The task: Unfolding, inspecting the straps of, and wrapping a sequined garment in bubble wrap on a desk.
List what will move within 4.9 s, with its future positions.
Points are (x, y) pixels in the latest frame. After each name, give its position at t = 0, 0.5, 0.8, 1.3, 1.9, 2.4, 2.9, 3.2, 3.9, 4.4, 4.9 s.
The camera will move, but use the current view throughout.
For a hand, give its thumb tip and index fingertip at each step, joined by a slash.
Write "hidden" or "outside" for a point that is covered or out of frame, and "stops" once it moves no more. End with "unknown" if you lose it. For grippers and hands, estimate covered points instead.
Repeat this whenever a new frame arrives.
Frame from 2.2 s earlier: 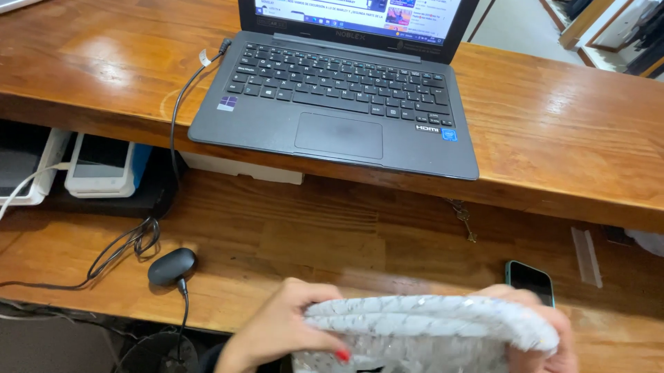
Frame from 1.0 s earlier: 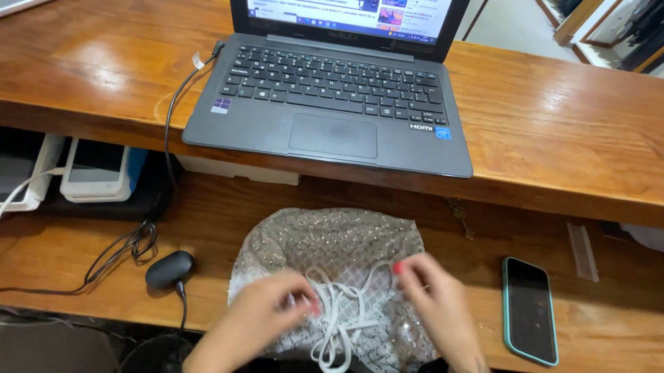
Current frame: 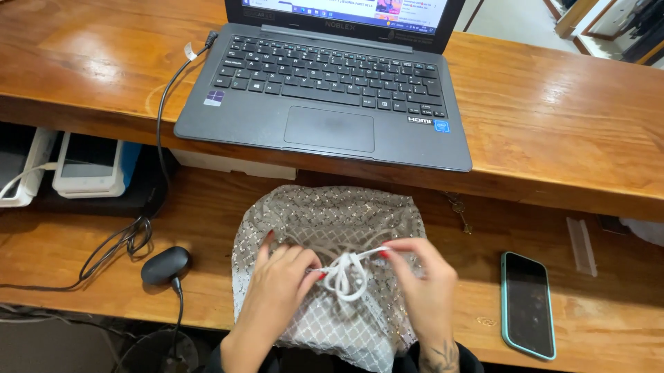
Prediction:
left hand: (322, 279)/(320, 271) (316, 282)/(320, 271) (340, 300)/(339, 292) (336, 288)/(337, 281) (233, 236)/(230, 228) (138, 240)/(94, 210) (104, 259)/(82, 238) (124, 253)/(114, 238) (217, 247)/(219, 226) (367, 338)/(372, 271) (343, 300)/(351, 249)
right hand: (388, 255)/(386, 249) outside/(631, 347) (395, 346)/(362, 326) (345, 277)/(342, 264) (478, 255)/(484, 238) (528, 269)/(530, 250) (529, 262)/(533, 247) (517, 256)/(521, 238) (502, 265)/(522, 232) (318, 315)/(317, 328) (354, 281)/(342, 264)

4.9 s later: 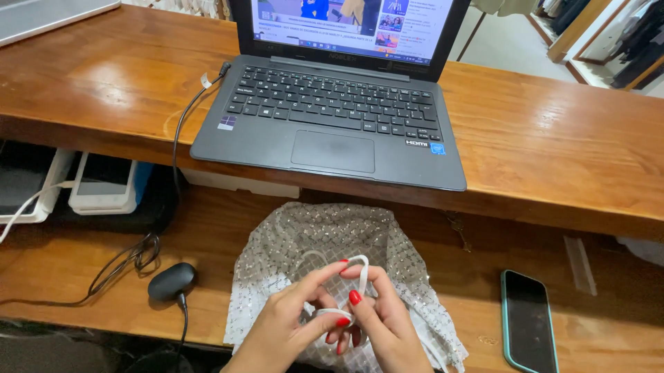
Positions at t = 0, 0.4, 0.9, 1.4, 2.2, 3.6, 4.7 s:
left hand: (343, 314)/(350, 264) (340, 321)/(337, 298) (320, 310)/(322, 303) (292, 326)/outside (252, 288)/(257, 288) (341, 313)/(344, 265) (324, 283)/(325, 304)
right hand: (353, 295)/(341, 278) (357, 295)/(345, 294) (341, 296)/(329, 285) (329, 328)/(340, 275) (418, 267)/(419, 305) (337, 287)/(326, 308) (322, 299)/(334, 292)

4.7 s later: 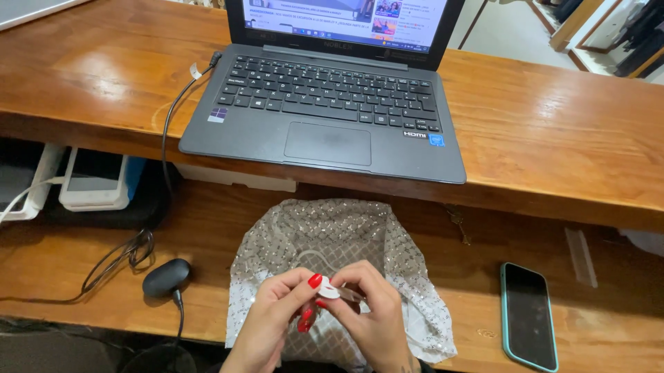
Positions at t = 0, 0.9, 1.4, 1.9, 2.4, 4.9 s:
white sequined garment with straps: (336, 269) (329, 283) (313, 283) (310, 288) (346, 331) (399, 305)
left hand: (321, 279)/(322, 300) (238, 262)/(222, 270) (265, 269)/(263, 272) (296, 293)/(270, 240) (293, 362)/(309, 289) (224, 275)/(239, 267)
right hand: (319, 295)/(331, 288) (418, 278)/(431, 270) (340, 290)/(330, 257) (341, 279)/(363, 248) (419, 325)/(415, 299) (586, 329)/(573, 319)

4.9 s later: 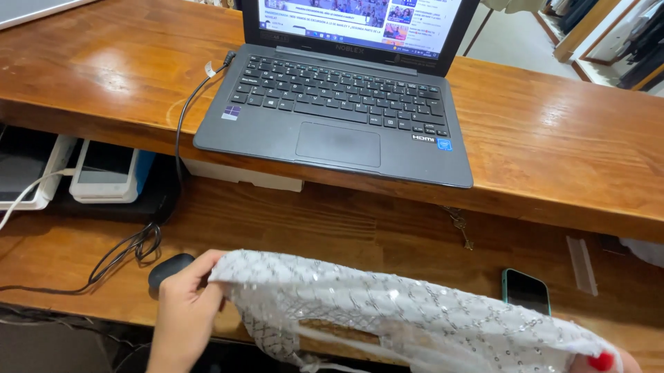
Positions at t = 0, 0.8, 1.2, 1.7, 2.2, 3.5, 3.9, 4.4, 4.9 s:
white sequined garment with straps: (399, 309) (328, 273) (331, 274) (333, 274) (336, 270) (335, 265) stops
left hand: (229, 272)/(244, 266) outside/(350, 357) outside unknown
right hand: (584, 340)/(571, 329) (366, 296)/(366, 303) (380, 279)/(382, 286) (387, 279)/(388, 287) (364, 308)/(345, 308) (338, 294)/(333, 281) (347, 286)/(346, 285) (346, 309)/(343, 309) (335, 303)/(332, 309)

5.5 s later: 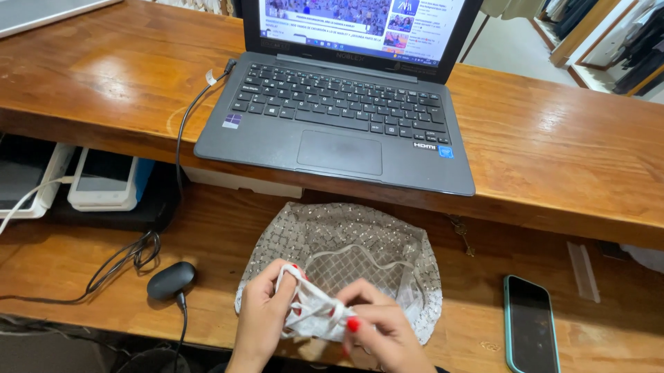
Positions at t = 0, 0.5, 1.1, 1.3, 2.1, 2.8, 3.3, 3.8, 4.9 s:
left hand: (293, 274)/(304, 288) (294, 270)/(316, 291) (280, 267)/(290, 285) (325, 314)/(325, 297) (379, 365)/(372, 371) (201, 255)/(211, 273) (157, 294)/(203, 270) (346, 318)/(361, 313) (337, 318)/(323, 323)
right hand: (345, 318)/(345, 350) (391, 301)/(387, 336) (435, 279)/(459, 234) (474, 282)/(507, 246) (463, 296)/(447, 284) (515, 277)/(493, 284) (469, 289)/(481, 247) (318, 364)/(302, 360) (351, 320)/(345, 288)

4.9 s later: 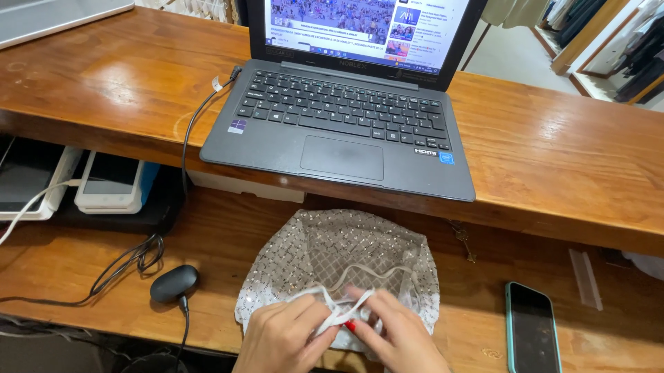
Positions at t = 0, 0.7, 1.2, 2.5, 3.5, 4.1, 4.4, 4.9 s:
white sequined garment with straps: (338, 276) (334, 281) (338, 277) (335, 272) (338, 275) (339, 280) (346, 283) (354, 289)
left hand: (338, 321)/(324, 326) (322, 309)/(321, 311) (323, 310)/(320, 312) (337, 302)/(344, 283) (343, 311)/(352, 314) (312, 293)/(328, 288) (288, 280)/(289, 274) (307, 298)/(295, 256)
right hand: (351, 323)/(346, 291) (429, 294)/(418, 312) (346, 302)/(328, 314) (349, 288)/(345, 288) (354, 296)/(355, 279) (373, 295)/(382, 294) (409, 301)/(410, 300) (429, 283)/(425, 278)

